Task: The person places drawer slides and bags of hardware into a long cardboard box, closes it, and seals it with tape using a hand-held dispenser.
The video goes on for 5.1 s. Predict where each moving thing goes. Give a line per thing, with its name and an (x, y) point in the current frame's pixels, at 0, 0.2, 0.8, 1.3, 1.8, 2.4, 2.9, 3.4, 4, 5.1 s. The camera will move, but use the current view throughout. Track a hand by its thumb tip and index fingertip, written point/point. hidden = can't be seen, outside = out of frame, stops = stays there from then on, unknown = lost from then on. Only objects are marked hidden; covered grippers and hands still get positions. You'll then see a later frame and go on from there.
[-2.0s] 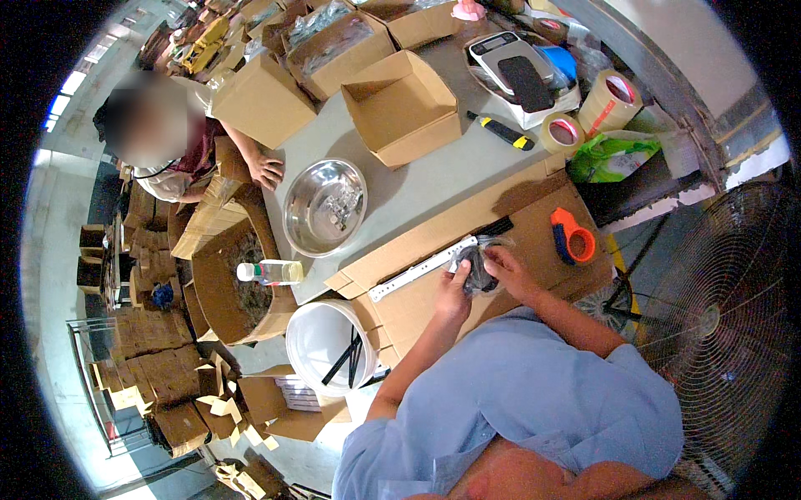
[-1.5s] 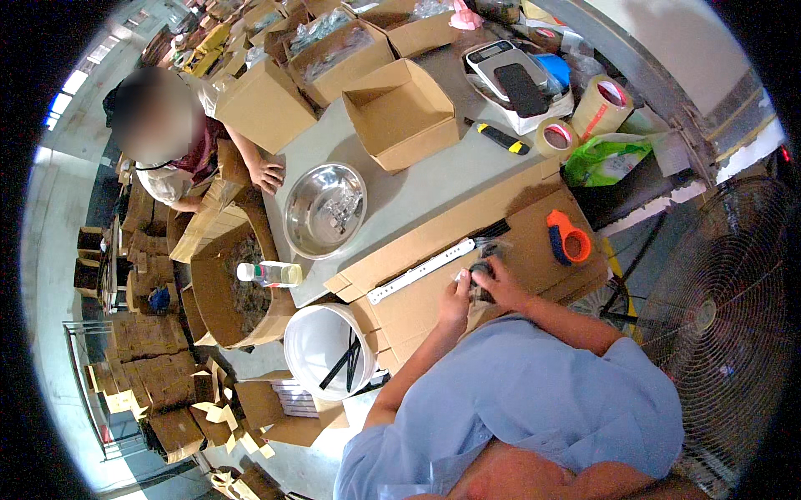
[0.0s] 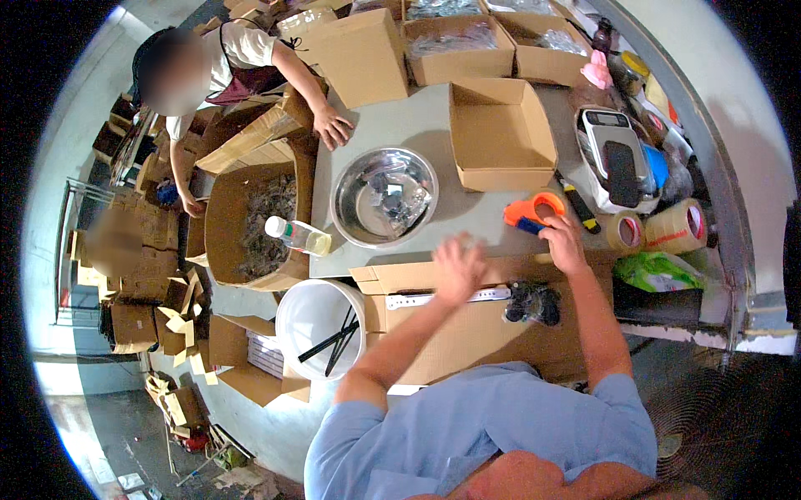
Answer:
long cardboard box: (476, 315) (476, 315) (476, 315) (476, 315) (476, 315) (495, 309) (491, 303) stops
clear bag of black parts: (532, 305) (532, 305) (532, 305) (573, 295) (575, 290) stops
clear bag of black parts: (403, 203) (414, 210) (459, 241) (530, 302) stops
small clear bag of metal hardware: (389, 215) (397, 223) (433, 257) (481, 313) (490, 318) (502, 317) (505, 327) stops
left hand: (486, 268)/(481, 240) (419, 220)/(412, 198) (448, 266)/(448, 252) (480, 325)/(478, 307) (474, 360)/(493, 329) (479, 330)/(500, 312) (498, 338)/(495, 318) (503, 330)/(511, 304) (500, 322)/(509, 304) (502, 337)/(509, 309)
right hand: (549, 236)/(543, 235) (546, 241)/(541, 237) (514, 304)/(512, 289) (583, 281)/(592, 272) (568, 308)/(581, 279) (529, 341)/(537, 309) (532, 330)/(537, 312) (535, 324)/(538, 304) (535, 320)/(540, 303) (541, 326)/(544, 309)

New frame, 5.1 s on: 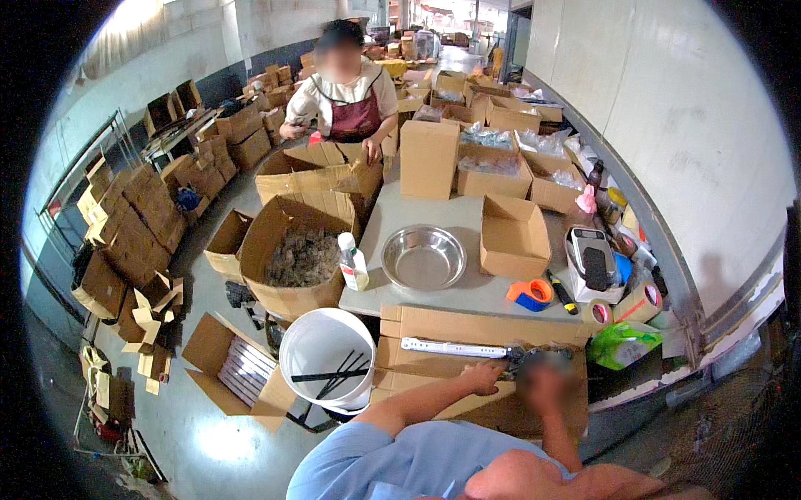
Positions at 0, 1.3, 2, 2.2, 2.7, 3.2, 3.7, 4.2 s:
long cardboard box: (483, 364) (467, 372) (469, 371) (468, 370) (470, 371) (483, 367) stops
bunch of black bent wire pieces: hidden (404, 257) (400, 251) (393, 244) (412, 218) (535, 348) (541, 354) (545, 348)
left hand: (494, 391)/(501, 370) (491, 390)/(489, 385) (493, 392)/(491, 383) (492, 389)/(491, 382) (488, 387)/(485, 385) (481, 384)/(484, 378) stops
right hand: (525, 390)/(529, 375) (434, 277)/(449, 264) (429, 277)/(436, 275) (423, 269)/(425, 267) (441, 270)/(447, 267) (542, 366)/(547, 357) (537, 373)/(541, 364) (530, 350)/(537, 346)

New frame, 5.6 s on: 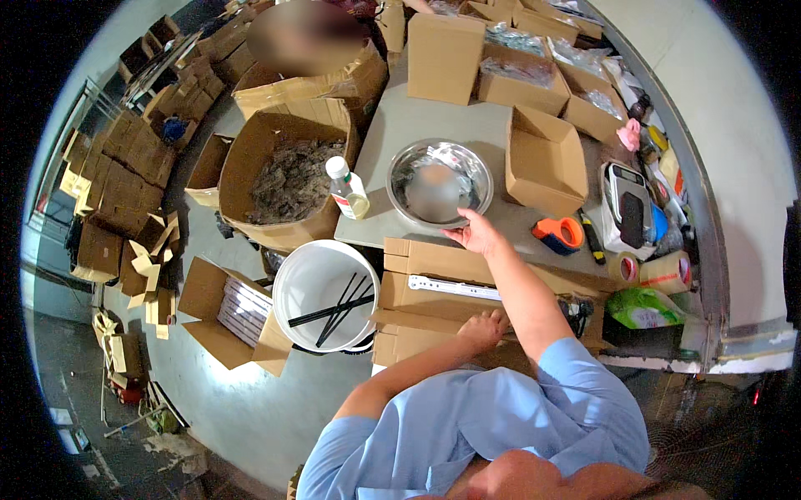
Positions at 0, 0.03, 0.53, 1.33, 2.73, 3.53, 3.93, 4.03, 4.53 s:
long cardboard box: (482, 304) (482, 302) (490, 317) (493, 315) (493, 309) stops
steel bowl: (438, 182) (439, 183) (478, 246) (537, 280) (458, 187) stops
bunch of clear hardware bags: (438, 182) (439, 183) (478, 263) (467, 301) (457, 299) (484, 313) (503, 316) (525, 314) (525, 314)
left hand: (496, 332)/(498, 322) (496, 333)/(499, 322) (497, 342)/(505, 326) (497, 344)/(495, 321) (496, 345)/(500, 335) (486, 335)/(483, 299) (481, 343)/(478, 317) (483, 329)/(474, 311) (482, 316)/(477, 283)
right hand: (459, 211)/(452, 215) (457, 212)/(451, 215) (517, 274)/(513, 262) (586, 300)/(581, 265) (463, 285)/(466, 274) (516, 348)/(517, 327) (514, 343)/(525, 295) (517, 336)/(530, 277) (512, 324)/(527, 296)

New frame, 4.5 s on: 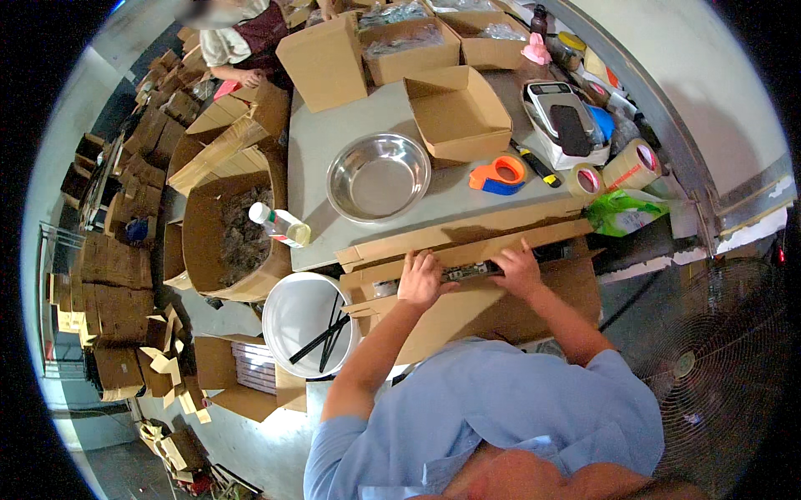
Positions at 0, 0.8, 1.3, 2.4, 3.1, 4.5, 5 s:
orange and blue tape dispenser: (498, 175) (498, 175) (498, 175) (554, 229) (550, 250) (555, 323) (438, 263)
left hand: (453, 287)/(436, 257) (449, 284)/(442, 252) (424, 291)/(400, 256) (531, 287)/(535, 258) (529, 283)/(533, 259) (540, 270)/(534, 234) (422, 303)/(423, 273)
right hand: (489, 281)/(491, 249) (479, 271)/(486, 239) (543, 281)/(526, 236) (547, 215)/(539, 204) (538, 230)/(537, 226) (550, 315)/(548, 301) (429, 252)/(432, 235)

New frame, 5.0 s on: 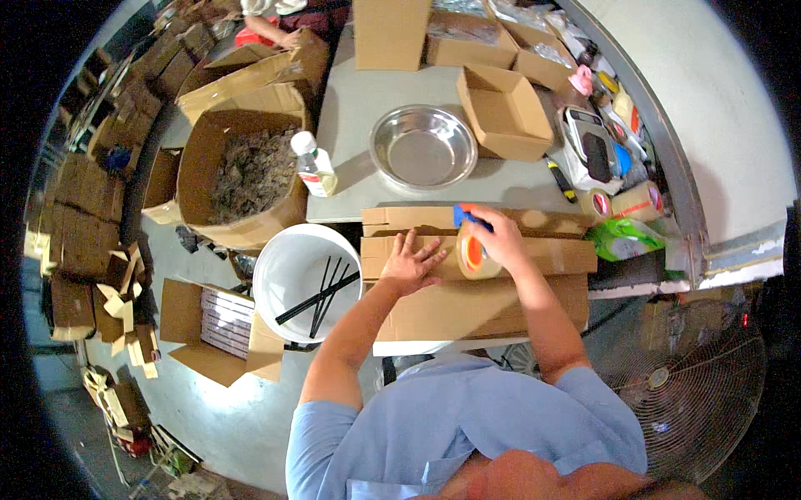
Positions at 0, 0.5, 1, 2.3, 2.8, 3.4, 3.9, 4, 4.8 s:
orange and blue tape dispenser: (474, 244) (465, 306) (509, 250) (495, 229) (495, 229) (510, 246) (467, 260) (441, 276) (430, 282)
long cardboard box: (476, 257) (474, 258) (479, 255) (459, 284) (458, 284) (468, 287) (463, 285) (462, 282) (465, 288)
left hand: (438, 281)/(447, 252) (441, 282)/(447, 253) (460, 278)/(469, 235) (402, 289)/(382, 302) (401, 288)/(375, 306) (398, 287)/(393, 297) (395, 290)/(388, 292) (395, 289)/(385, 289) (387, 286)/(392, 283)
right hand: (472, 231)/(473, 216) (458, 285)/(459, 278) (497, 272)/(501, 256) (388, 288)/(385, 281) (379, 283)/(373, 274) (492, 238)/(488, 214) (486, 275)/(475, 253) (462, 287)/(447, 262) (445, 269)/(422, 250)

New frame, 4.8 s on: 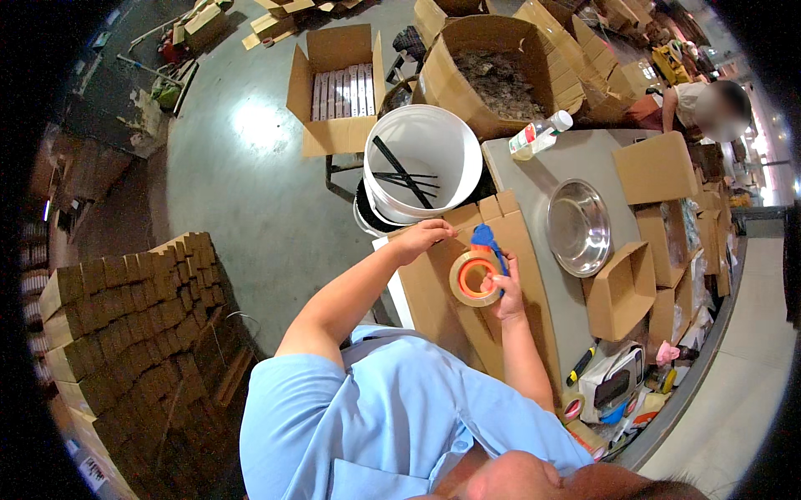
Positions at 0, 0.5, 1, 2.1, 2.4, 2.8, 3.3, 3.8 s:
orange and blue tape dispenser: (478, 267) (473, 269) (492, 276) (479, 294) (484, 293) (501, 273) (478, 246) (475, 264)
left hand: (451, 231)/(454, 235) (462, 247)/(460, 246) (453, 241)/(448, 240) (437, 219)/(425, 219) (440, 232)/(437, 235) (432, 221)/(438, 234) (423, 203)/(441, 234) (428, 206)/(441, 225)
right hand: (491, 279)/(499, 252) (491, 279)/(497, 252) (509, 275)/(503, 259) (486, 313)/(485, 282) (489, 315)/(489, 285) (503, 293)/(506, 256) (482, 269)/(490, 232) (479, 288)/(484, 256)

